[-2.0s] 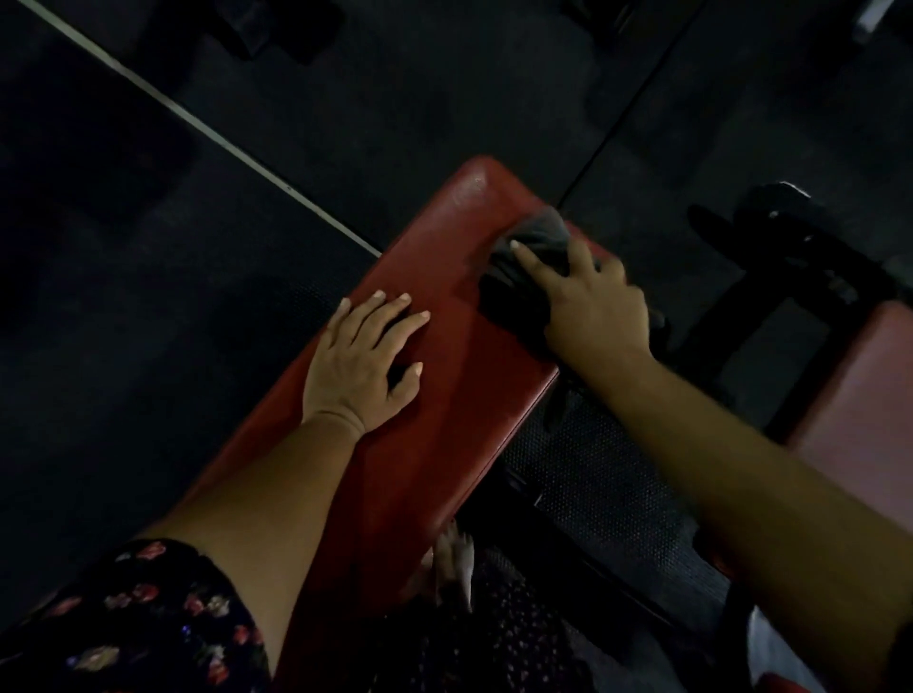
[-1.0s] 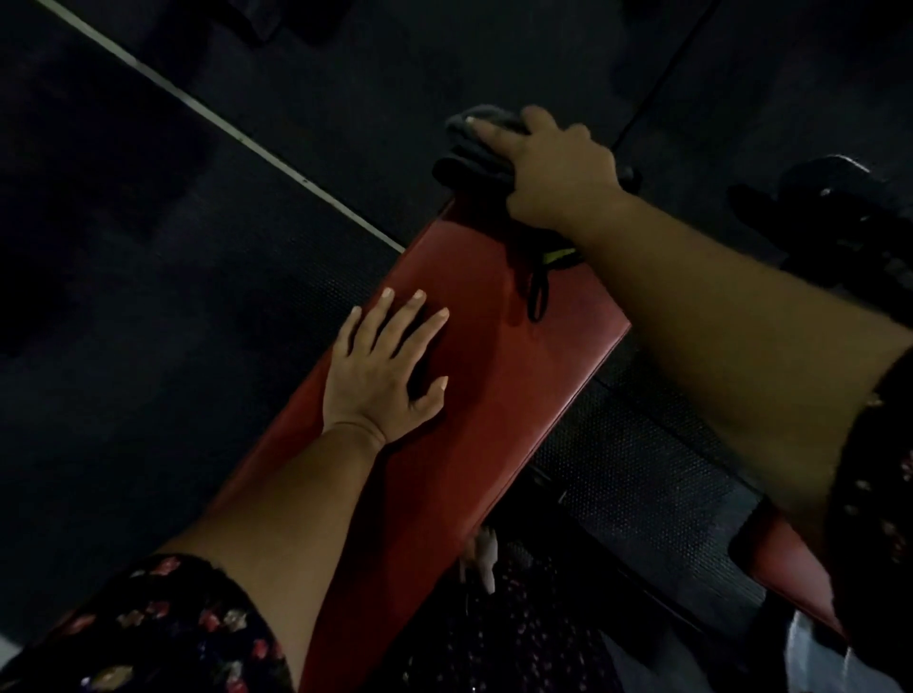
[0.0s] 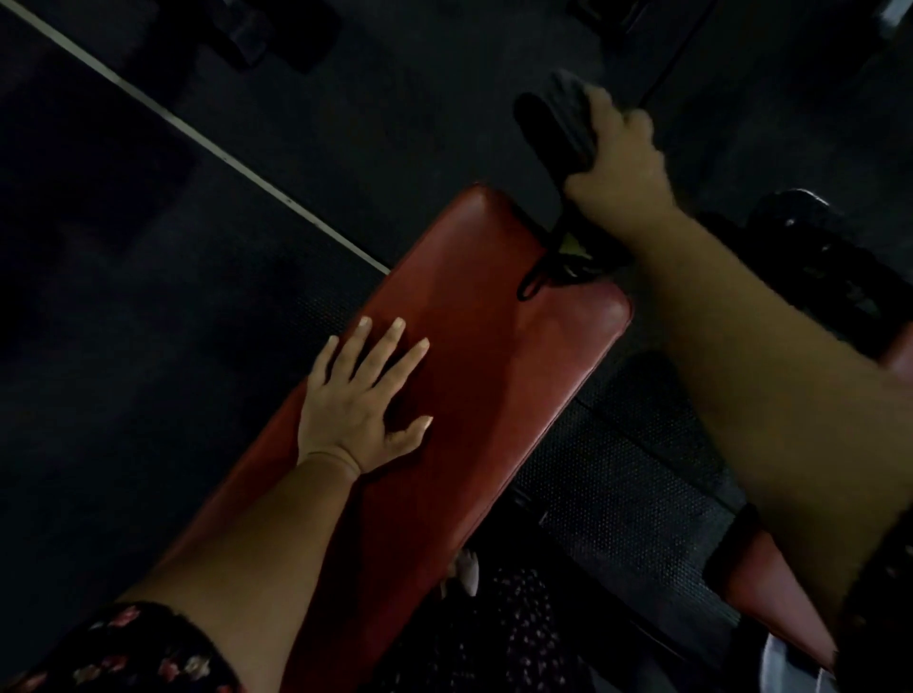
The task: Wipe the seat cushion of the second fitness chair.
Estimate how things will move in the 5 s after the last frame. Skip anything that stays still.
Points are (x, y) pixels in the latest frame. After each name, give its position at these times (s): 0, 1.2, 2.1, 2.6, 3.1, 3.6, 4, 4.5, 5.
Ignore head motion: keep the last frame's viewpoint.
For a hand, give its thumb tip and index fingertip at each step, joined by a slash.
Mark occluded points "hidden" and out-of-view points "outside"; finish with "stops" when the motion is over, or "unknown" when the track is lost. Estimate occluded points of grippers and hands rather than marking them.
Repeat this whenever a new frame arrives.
gray and yellow cleaning cloth: (573, 171) (613, 289) (580, 417) (571, 426) (537, 481) (488, 556) (444, 617) (401, 678) outside
left hand: (428, 405)/(416, 335) (423, 400)/(415, 337) (418, 395)/(413, 335) (419, 397)/(412, 336) (422, 400)/(417, 336) (423, 470)/(431, 395) (386, 553)/(411, 499) (330, 615)/(351, 562) outside/(288, 638)
right hand: (568, 181)/(596, 96) (629, 311)/(609, 242) (569, 403)/(618, 364) (537, 436)/(605, 381) (476, 490)/(539, 449) (444, 569)/(495, 525) (393, 623)/(455, 577) outside/(418, 631) outside/(377, 680)

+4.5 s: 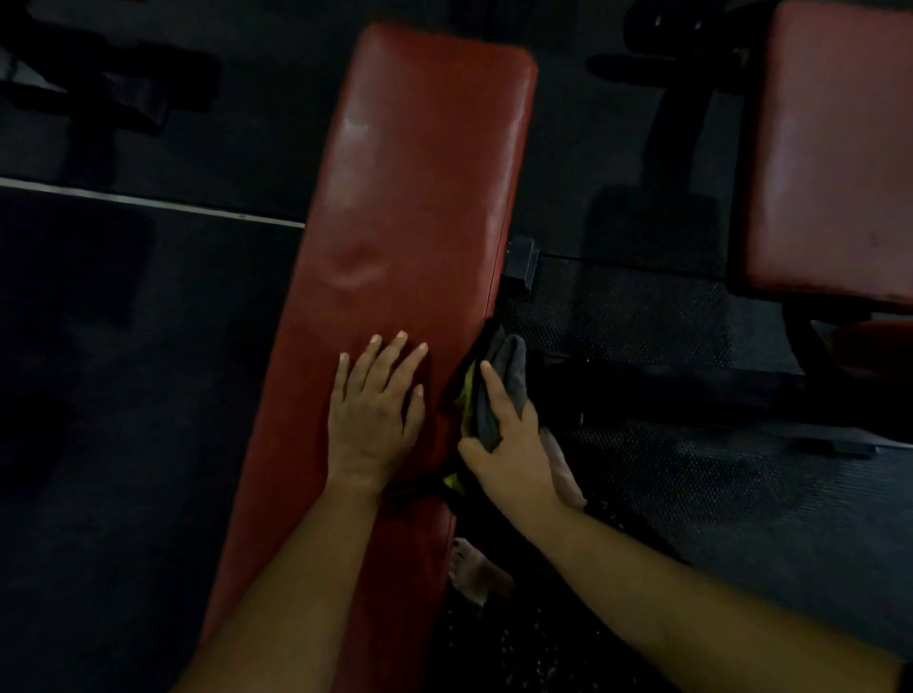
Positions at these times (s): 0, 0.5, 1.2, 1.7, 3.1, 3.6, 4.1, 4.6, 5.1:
gray and yellow cleaning cloth: (492, 397) (479, 472) (471, 516) (457, 597) (458, 642) outside outside outside outside
left hand: (413, 388)/(412, 349) (394, 472)/(389, 426) (369, 570)/(359, 515) (370, 598)/(352, 543) (368, 603)/(350, 549) outside/(348, 665) outside outside outside
right hand: (461, 429)/(488, 356) (454, 494)/(478, 420) (454, 529)/(477, 460) (428, 622)/(458, 535) (445, 677)/(470, 595) outside/(443, 649) outside outside outside

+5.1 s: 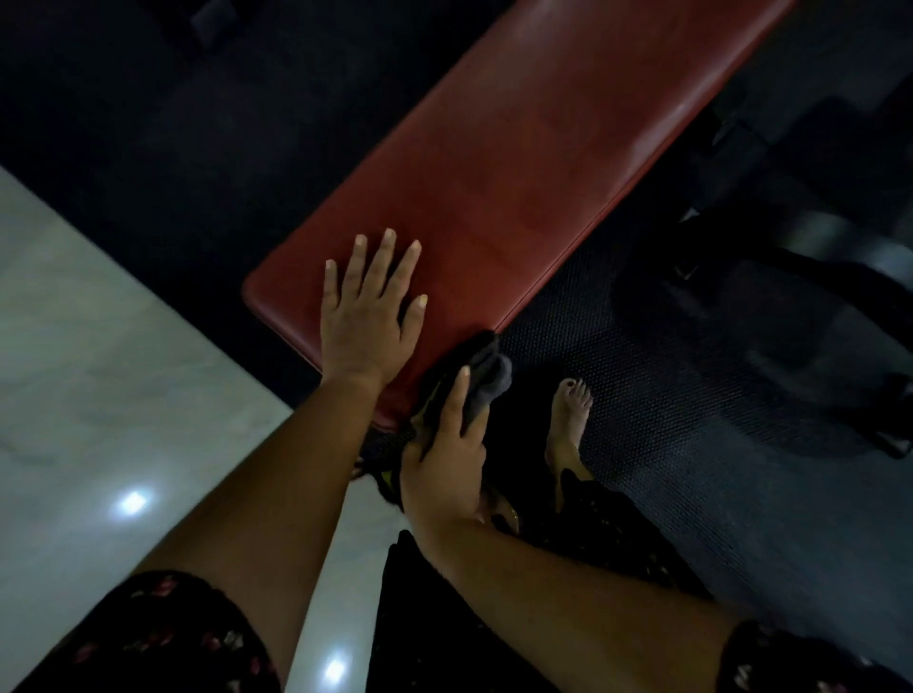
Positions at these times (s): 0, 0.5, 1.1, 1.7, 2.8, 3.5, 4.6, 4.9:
gray and yellow cleaning cloth: (454, 397) (416, 464) (434, 457) (441, 419) (315, 396) (262, 332) (293, 206) (349, 138)
left hand: (418, 296)/(407, 242) (415, 314)/(398, 257) (414, 310)/(399, 252) (418, 307)/(399, 258) (449, 333)/(377, 369) (410, 329)/(330, 339) (373, 319)/(305, 308) (373, 315)/(304, 304)
right hand: (418, 434)/(471, 364) (400, 496)/(415, 419) (457, 518)/(424, 496) (476, 440)/(458, 438) (313, 379)/(285, 413) (294, 306)/(273, 335) (319, 226)/(263, 209) (379, 157)/(329, 138)

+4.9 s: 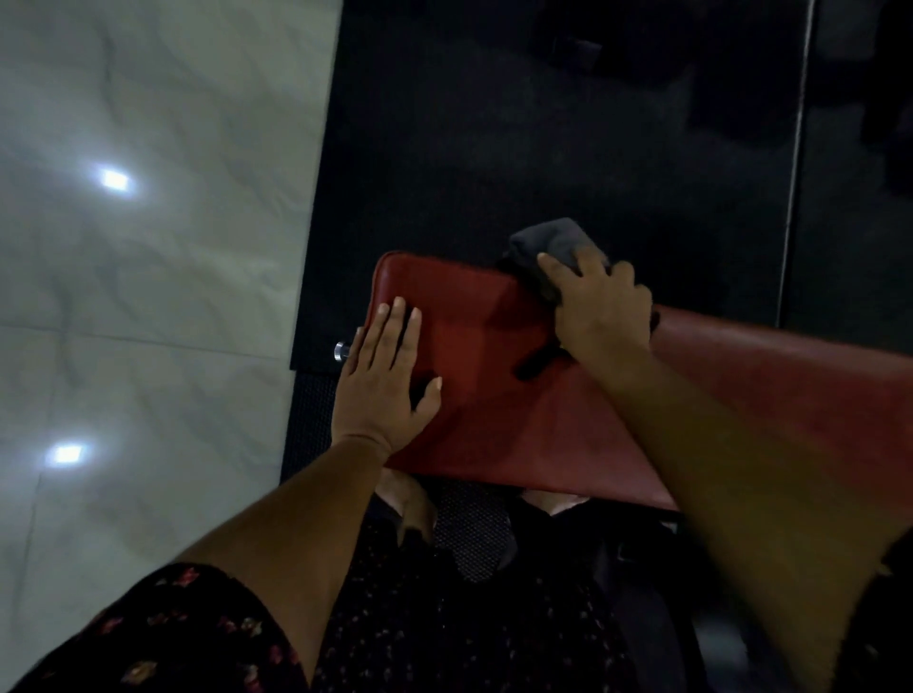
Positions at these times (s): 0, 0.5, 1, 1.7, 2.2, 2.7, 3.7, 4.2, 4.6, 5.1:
gray and yellow cleaning cloth: (564, 264) (642, 282) (637, 283) (770, 309) (810, 314) (825, 320) outside outside outside outside
left hand: (434, 371)/(407, 308) (437, 372)/(407, 310) (509, 349)/(463, 290) (669, 343)/(648, 285) (656, 342)/(634, 295) (664, 341)/(637, 293) (785, 379)/(759, 320) (765, 379)/(745, 324) (842, 375)/(846, 326) outside
right hand: (563, 297)/(552, 247) (636, 303)/(623, 259) (669, 315)/(640, 273) (761, 336)/(756, 290) (801, 354)/(795, 302) (821, 350)/(810, 299) outside (891, 355)/(895, 321) outside outside

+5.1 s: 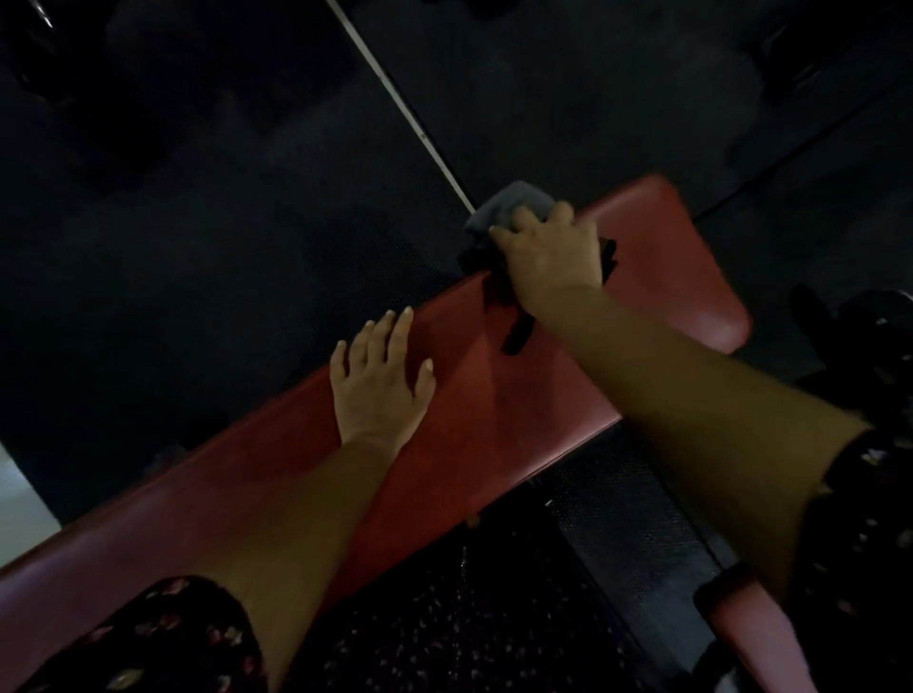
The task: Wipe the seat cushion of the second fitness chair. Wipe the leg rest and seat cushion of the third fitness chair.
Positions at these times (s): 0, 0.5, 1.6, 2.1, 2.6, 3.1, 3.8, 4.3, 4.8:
gray and yellow cleaning cloth: (516, 226) (593, 176) (649, 230) (684, 409) hidden hidden hidden hidden hidden
left hand: (421, 362)/(397, 313) (521, 293)/(506, 243) (520, 292)/(509, 246) (503, 309)/(528, 182) unknown
right hand: (512, 255)/(499, 220) (595, 220)/(574, 172) (635, 268)/(634, 211) (736, 385)/(696, 283) unknown

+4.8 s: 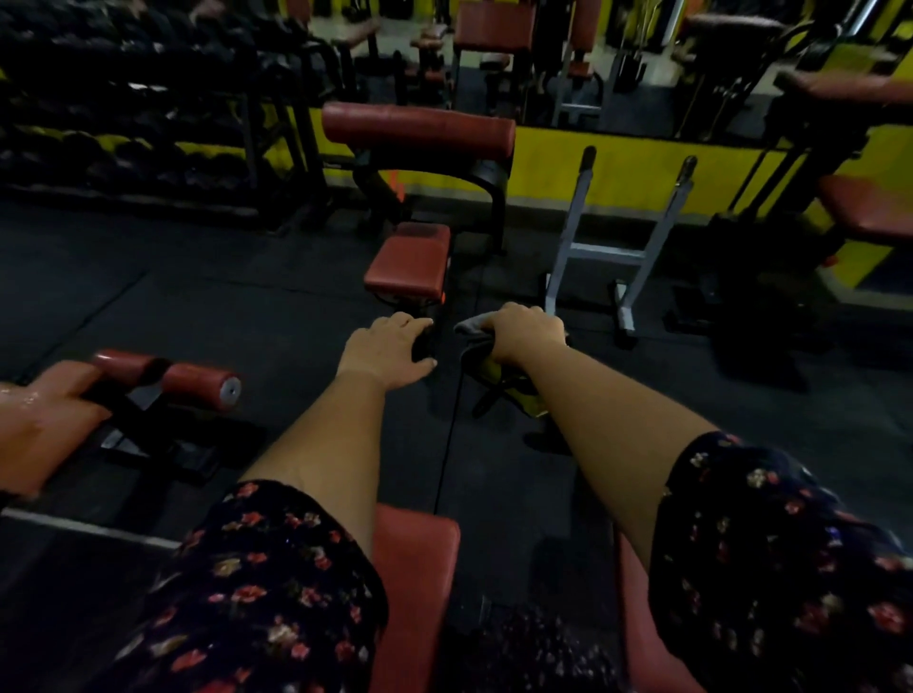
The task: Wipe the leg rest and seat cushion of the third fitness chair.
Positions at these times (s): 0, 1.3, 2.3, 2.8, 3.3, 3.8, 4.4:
gray and yellow cleaning cloth: (498, 364) (605, 235) (377, 189) (284, 165) (230, 169) (168, 156) (133, 126)
left hand: (434, 358)/(428, 313) (553, 232)/(544, 209) (341, 204)/(326, 189) (260, 183)/(239, 172) (202, 185)/(179, 177) (142, 175)/(120, 169) (115, 146)/(93, 140)
right hand: (498, 345)/(484, 324) (609, 219)/(592, 210) (370, 177)/(360, 174) (277, 151)/(266, 153) (215, 157)/(207, 158) (160, 145)/(149, 148) (124, 117)/(114, 119)

